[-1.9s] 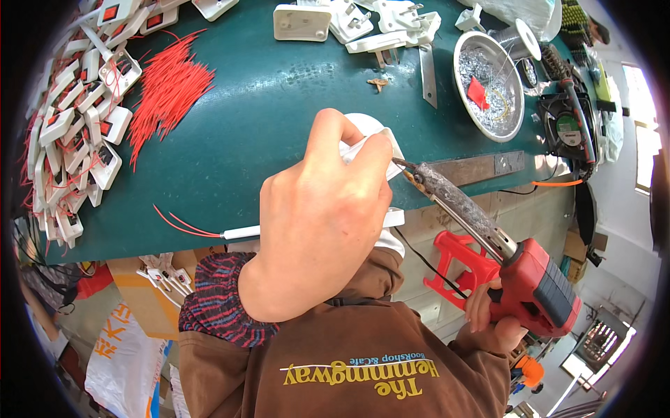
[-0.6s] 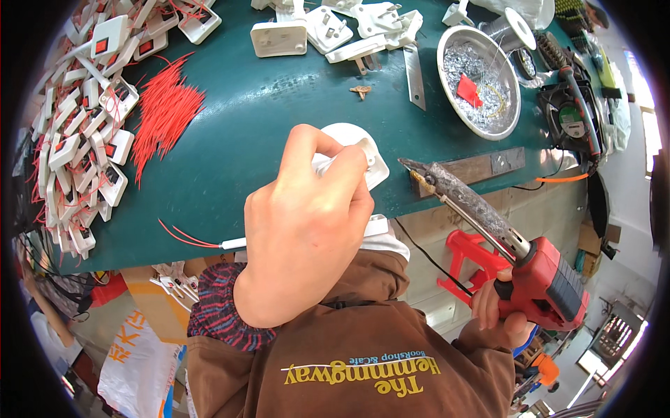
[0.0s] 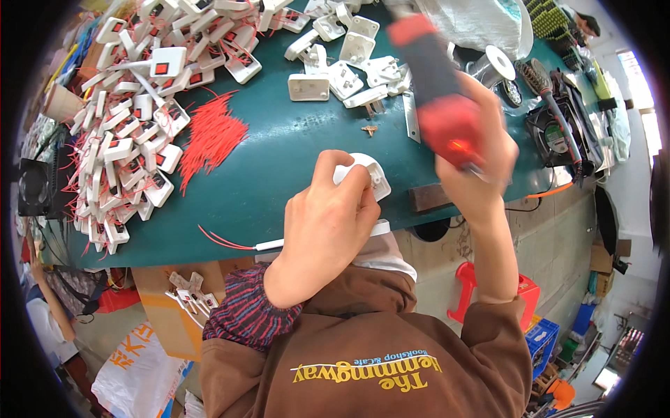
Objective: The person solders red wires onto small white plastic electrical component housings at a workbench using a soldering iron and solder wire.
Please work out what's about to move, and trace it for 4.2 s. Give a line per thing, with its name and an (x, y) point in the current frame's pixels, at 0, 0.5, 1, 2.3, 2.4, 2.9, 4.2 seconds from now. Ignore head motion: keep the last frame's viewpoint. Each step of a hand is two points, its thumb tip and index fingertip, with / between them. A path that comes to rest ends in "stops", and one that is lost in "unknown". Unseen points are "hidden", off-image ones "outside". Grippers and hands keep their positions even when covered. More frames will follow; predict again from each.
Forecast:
red soldering gun: (434, 84) (341, 77) (422, 71) (366, 179) (370, 176) (458, 186) (452, 153)
white plastic plug base: (372, 181) (374, 182) (354, 190) hidden hidden (382, 178) (382, 178)
white switch housing with stem and red wires: (166, 63) (166, 63) (166, 63) (166, 63) (166, 63) (69, 92) (341, 207)
left hand: (362, 191)/(361, 187) (363, 189)/(357, 185) (336, 202)/(330, 199) (138, 153)/(119, 131) (173, 110)/(153, 72) (94, 83)/(63, 52) (358, 214)/(358, 189)
right hand: (431, 121)/(448, 83) (385, 109)/(372, 63) (408, 130)/(417, 94) (376, 201)/(382, 166) (373, 201)/(383, 162) (420, 209)/(446, 181) (382, 202)/(403, 164)

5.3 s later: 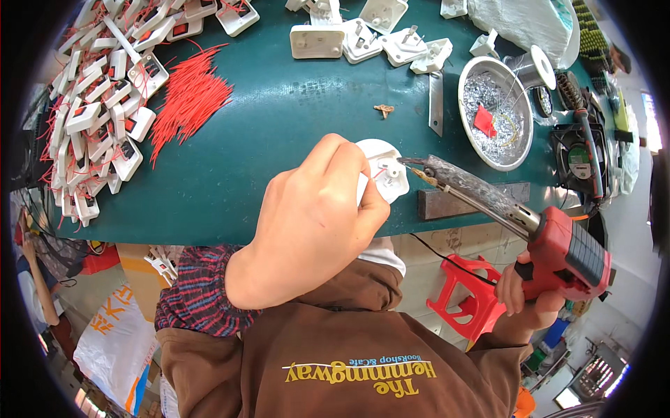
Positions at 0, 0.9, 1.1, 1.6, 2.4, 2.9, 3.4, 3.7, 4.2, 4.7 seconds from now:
red soldering gun: (546, 240) (564, 175) (565, 173) (569, 191) (565, 193) (577, 212) (538, 248) (484, 228) (471, 217) (469, 204)
white switch housing with stem and red wires: (362, 188) hidden hidden hidden hidden hidden (358, 193) (348, 187) (338, 192) (334, 171)
left hand: (357, 185)/(356, 176) (361, 191)/(362, 184) (363, 191)/(361, 182) (361, 191)/(362, 183) (362, 190)/(361, 181) (357, 189)/(359, 183) (355, 184)/(354, 178) (365, 177)/(365, 162) (350, 210)/(363, 202) (354, 205)/(359, 199)
right hand: (561, 301)/(525, 243) (607, 240)/(555, 213) (604, 236)/(556, 209) (594, 246)/(560, 217) (593, 253)/(567, 217) (586, 274)/(543, 223) (469, 274)/(490, 225) (413, 247)/(451, 204) (396, 233)/(411, 191) (399, 227)/(410, 184)

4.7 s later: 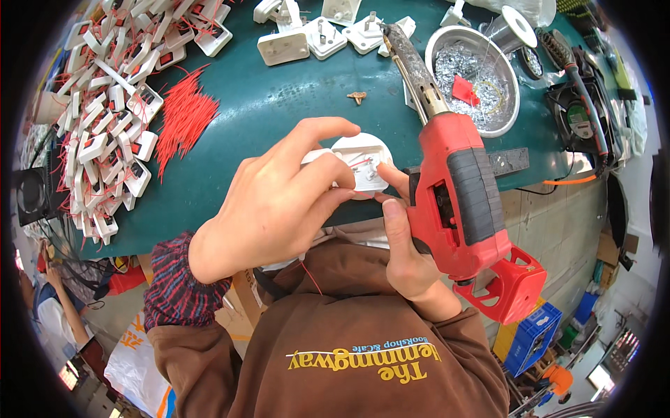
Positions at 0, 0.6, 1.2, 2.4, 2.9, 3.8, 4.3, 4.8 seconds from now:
red soldering gun: (455, 176) (531, 230) (527, 281) (531, 275) (535, 277) (550, 287) hidden hidden
white plastic plug base: (362, 167) (382, 163) stops
white switch housing with stem and red wires: (318, 162) (322, 257) (327, 282) (320, 287) (322, 285) (325, 281) (332, 272) (328, 255)
left hand: (339, 191)/(340, 184) (352, 175)/(349, 168) (356, 176)/(352, 176) (356, 178)/(352, 177) unknown
right hand: (386, 206)/(392, 163) (464, 264)/(488, 200) (527, 351)/(501, 281) (512, 364)/(502, 287) (519, 345)/(507, 298) (525, 358)/(514, 275) unknown

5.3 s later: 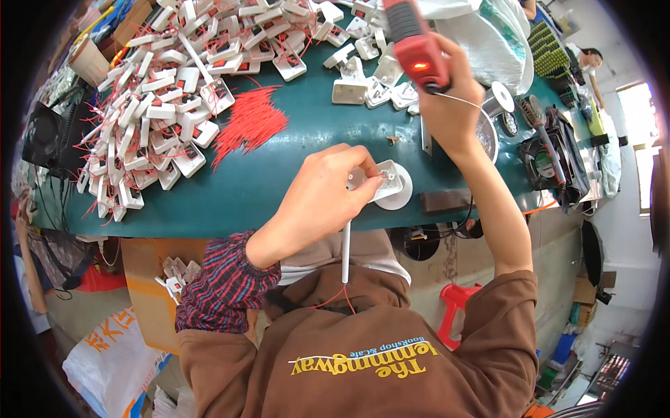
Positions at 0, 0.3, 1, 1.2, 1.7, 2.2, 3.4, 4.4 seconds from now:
red soldering gun: (414, 42) (529, 131) (521, 193) (529, 232) (514, 257) (523, 259) (526, 254) (497, 94)
white plastic plug base: (381, 181) (399, 181) (407, 183) stops
white switch housing with stem and red wires: (348, 225) (364, 238) (371, 246) (371, 249) hidden hidden hidden (366, 248)
left hand: (377, 182)/(366, 177) (392, 185)/(384, 179) (395, 187)/(392, 183) stops
right hand: (418, 72)/(430, 37) (473, 152)/(482, 122) (485, 218)/(490, 185) (521, 271)/(504, 219) (524, 296)/(493, 261) (521, 289)/(503, 268) (536, 296)/(514, 261) (469, 120)/(490, 91)

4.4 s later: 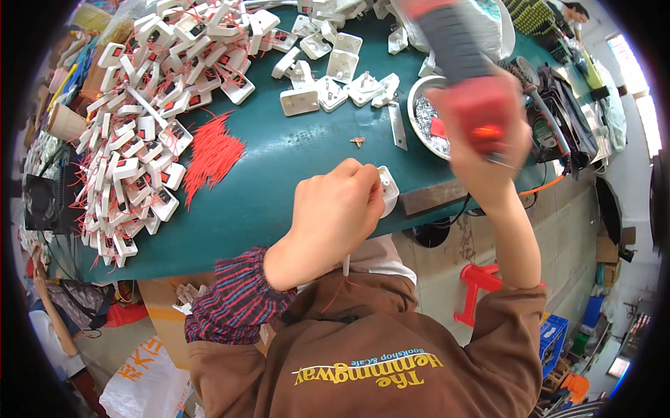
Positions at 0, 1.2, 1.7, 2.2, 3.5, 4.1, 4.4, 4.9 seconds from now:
red soldering gun: (466, 68) (300, 57) (320, 57) (399, 128) (508, 216) (516, 219) (525, 215) (535, 236)
white plastic plug base: (386, 189) (214, 256) (179, 308) hidden hidden hidden hidden hidden
white switch housing with stem and red wires: (347, 263) (194, 294) (191, 308) hidden hidden hidden hidden hidden
white woven sack: (482, 26) (482, 26) (482, 26) (482, 26) (482, 26) (482, 26) (482, 26) outside
left hand: (372, 191)/(369, 189) (224, 282)/(203, 263) (188, 312)/(176, 312) (188, 278)/(191, 278) (340, 77)/(335, 67) outside (427, 19)/outside outside
right hand: (438, 106)/(456, 66) (323, 93)/(326, 37) (344, 80)/(333, 36) (375, 152)/(415, 114) (455, 228)/(482, 196) (480, 223)/(503, 205) (490, 218)/(509, 198) (499, 234)/(521, 216)

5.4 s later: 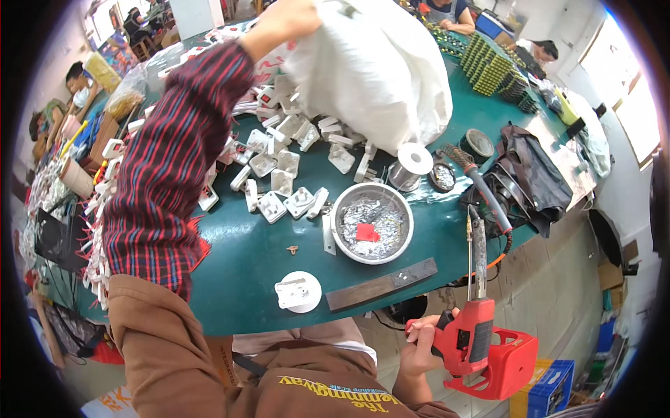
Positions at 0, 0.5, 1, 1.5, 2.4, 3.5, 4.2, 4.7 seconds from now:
red soldering gun: (471, 324) (459, 325) (464, 332) (461, 332) (438, 332) (364, 281) (375, 311) (389, 310)
white plastic plug base: (294, 293) (294, 293) (294, 293) (294, 293) (294, 293) (295, 293) (274, 298) (274, 298)
white woven sack: (372, 73) (372, 76) (390, 39) (388, 85) (343, 86) stops
left hand: (304, 18)/(298, 24) (373, 104)/(430, 94) outside (341, 99)/(313, 100) (366, 127)/(354, 113) (296, 304)/(290, 272) (156, 241)/(167, 235) (156, 244)/(165, 239)
right hand: (422, 323)/(453, 302) (416, 327)/(441, 307) (420, 331)/(448, 311) (417, 332)/(444, 311) (394, 332)/(421, 311) (326, 304)/(345, 273) (337, 326)/(355, 294) (348, 324)/(365, 297)

